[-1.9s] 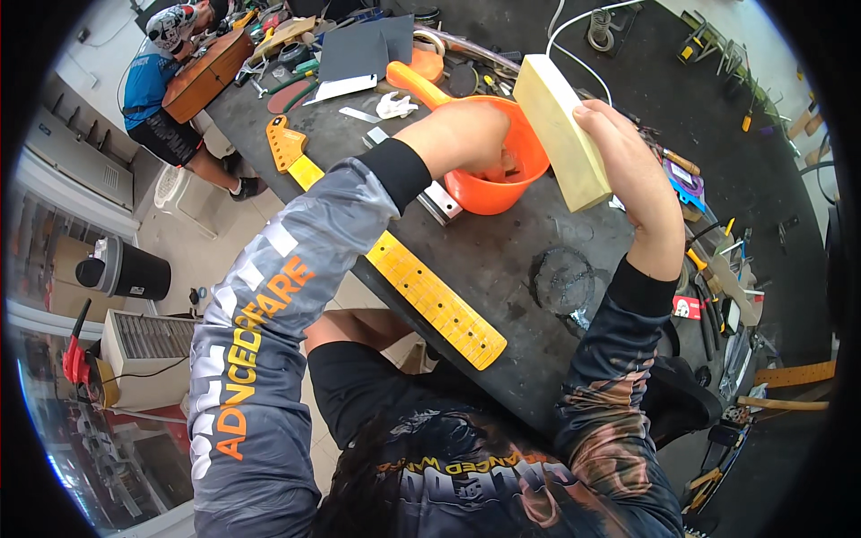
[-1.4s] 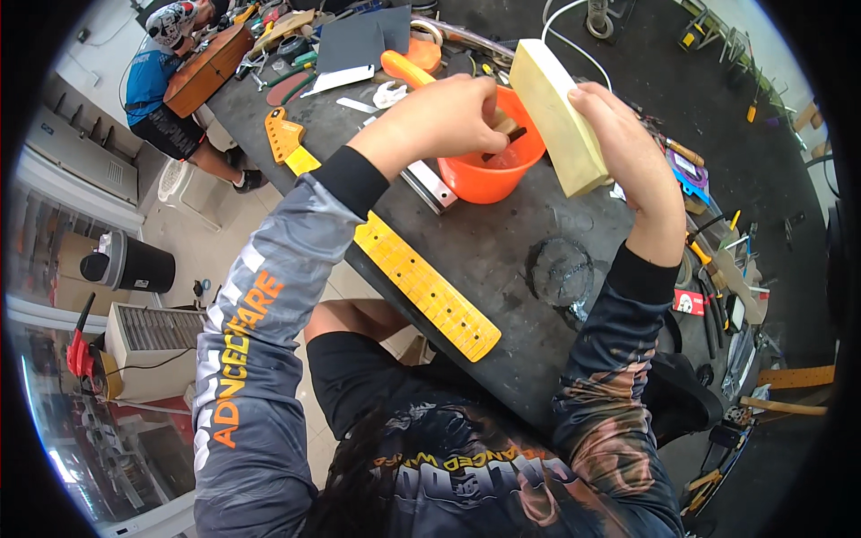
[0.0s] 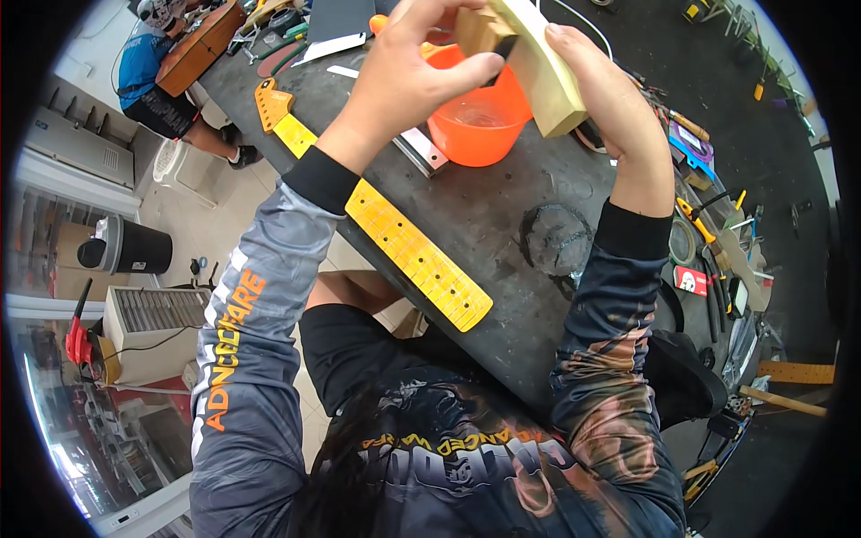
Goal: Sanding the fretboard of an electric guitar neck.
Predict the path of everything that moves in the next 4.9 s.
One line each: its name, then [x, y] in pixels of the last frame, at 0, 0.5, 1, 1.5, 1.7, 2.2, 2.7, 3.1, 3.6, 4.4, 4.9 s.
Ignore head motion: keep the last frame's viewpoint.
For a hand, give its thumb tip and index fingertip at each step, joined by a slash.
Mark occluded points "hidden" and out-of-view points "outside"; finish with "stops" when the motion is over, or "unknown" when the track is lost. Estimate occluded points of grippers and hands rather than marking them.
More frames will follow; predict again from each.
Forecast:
pale yellow rectangular block: [545, 67] [548, 92] [521, 51] [525, 52] [528, 51] [531, 58] [551, 50] [494, 46] [459, 63] [474, 73] [474, 73]
small wooden sanding block with sandpaper: [484, 35] [518, 51] [443, 28] [429, 12] [438, 15] [455, 10] [500, 40] [364, 44] [331, 114] [317, 185] [317, 220]
left hand: [491, 60]/[479, 1] [526, 85]/[533, 17] [453, 11]/outside [438, 7]/outside outside [466, 28]/outside [497, 72]/[503, 13] [378, 67]/[358, 26] [333, 133]/[320, 94] [316, 204]/[316, 149] [313, 239]/[315, 186]
right hand: [554, 29]/[531, 39] [552, 20]/[516, 30] [549, 15]/[513, 22] [554, 21]/[513, 24] [554, 20]/[514, 25] [557, 25]/[515, 31] [559, 16]/[516, 28] [505, 41]/[510, 22] [470, 93]/[488, 38] [545, 14]/outside unknown

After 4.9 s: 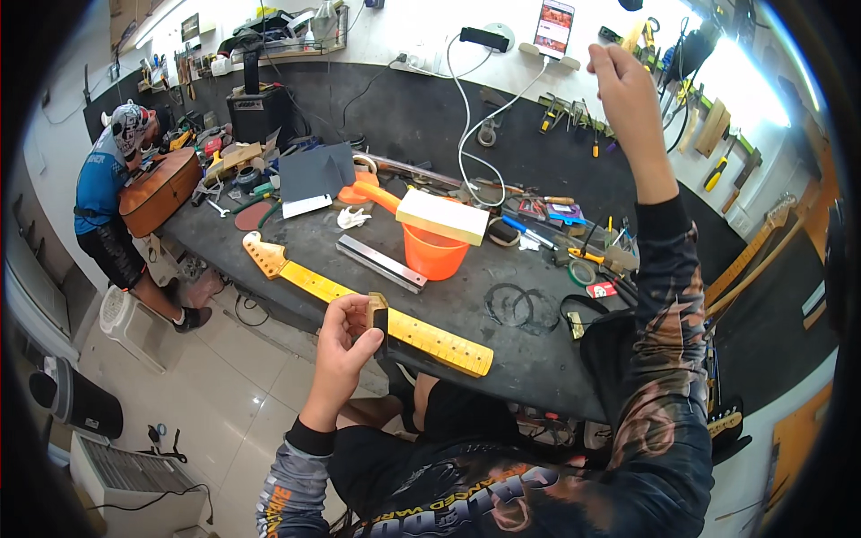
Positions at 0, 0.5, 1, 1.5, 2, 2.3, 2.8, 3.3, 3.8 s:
small wooden sanding block with sandpaper: [378, 320] [368, 332] [348, 332] [359, 323] [408, 320] [407, 320] [407, 315] [410, 315] [418, 317]
left hand: [381, 332]/[368, 299] [370, 348]/[358, 312] [347, 347]/[338, 308] [354, 336]/[348, 298] [413, 340]/[407, 303] [412, 342]/[405, 304] [412, 339]/[406, 300] [414, 336]/[406, 302] [423, 332]/[409, 301]
right hand: [592, 49]/[592, 66] [605, 17]/outside [597, 7]/outside [596, 2]/outside [598, 2]/outside [596, 1]/outside [590, 8]/outside [407, 344]/[384, 335] [423, 374]/[423, 364]

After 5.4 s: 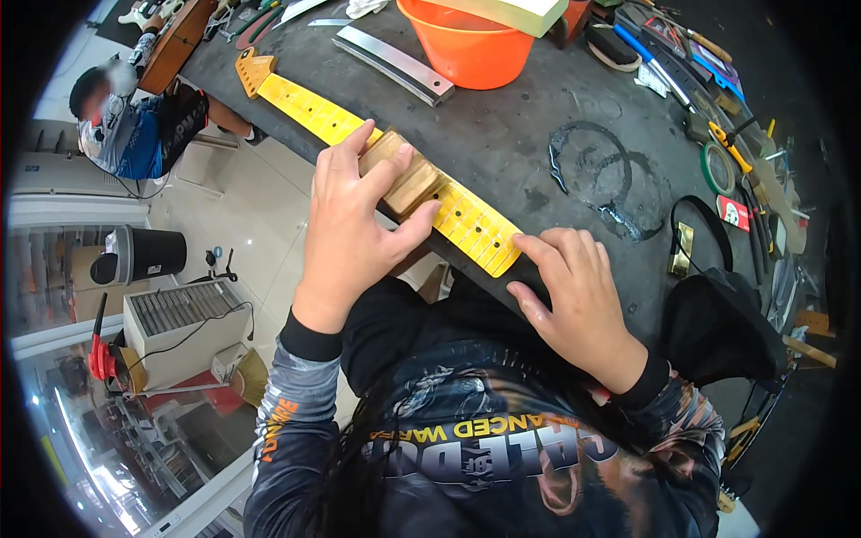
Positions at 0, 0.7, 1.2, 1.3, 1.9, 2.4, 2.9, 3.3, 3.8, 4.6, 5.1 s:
small wooden sanding block with sandpaper: [404, 175] [399, 169] [378, 157] [376, 152] [501, 246] [405, 177] [502, 243] [430, 189] [510, 238] [408, 168] [512, 242]
black cloth with strap: [718, 330] [738, 333] [788, 303] [789, 305] [764, 299] stops
left hand: [415, 200]/[406, 149] [408, 182]/[401, 144] [389, 166]/[375, 132] [392, 162]/[375, 130] [498, 251]/[490, 207] [446, 205]/[430, 166] [490, 245]/[485, 205] [461, 213]/[448, 171] [507, 244]/[500, 200] [451, 194]/[435, 158] [513, 252]/[509, 209]
right hand: [522, 290]/[523, 240] [661, 331]/[669, 292] [746, 309]/[744, 284] [742, 295]/[740, 271] [538, 286]/[551, 223] [562, 274]/[568, 224] [563, 270]/[573, 218] [563, 268]/[575, 217] stops

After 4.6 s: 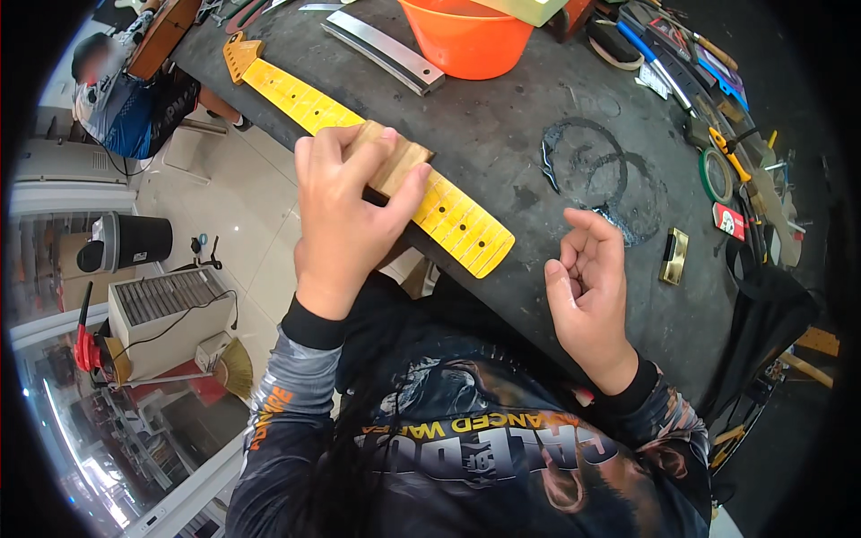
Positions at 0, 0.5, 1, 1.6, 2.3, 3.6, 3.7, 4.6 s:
small wooden sanding block with sandpaper: [390, 161] [497, 242] [411, 170] [415, 171] [493, 230] [468, 251] [383, 198] [376, 196]
left hand: [434, 189]/[419, 151] [498, 252]/[496, 208] [447, 199]/[428, 159] [456, 201]/[443, 161] [496, 237]/[487, 196] [472, 278]/[469, 228] [432, 230]/[416, 182] [422, 233]/[401, 183]
right hand: [552, 266]/[569, 213] [552, 266]/[569, 213] [555, 265]/[572, 209] [571, 272]/[580, 207] stops

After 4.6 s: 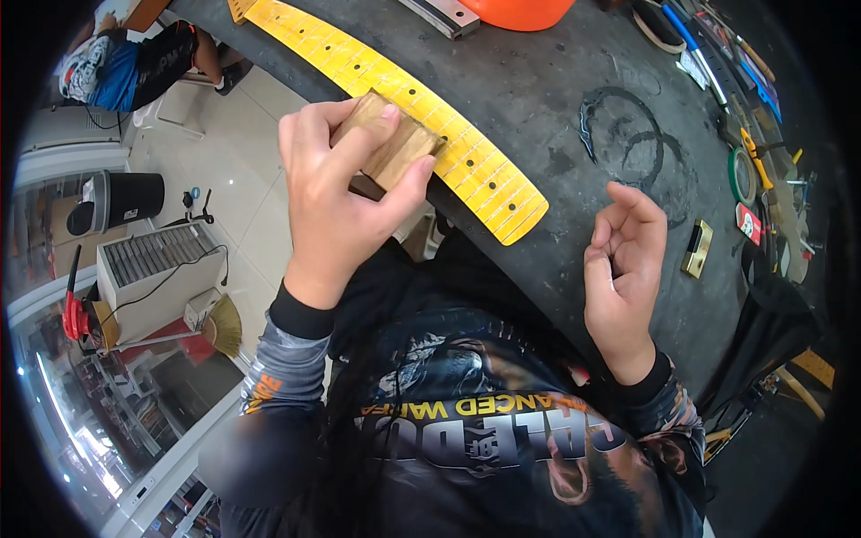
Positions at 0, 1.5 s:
left hand: [442, 188]/[425, 129] [446, 207]/[435, 145]

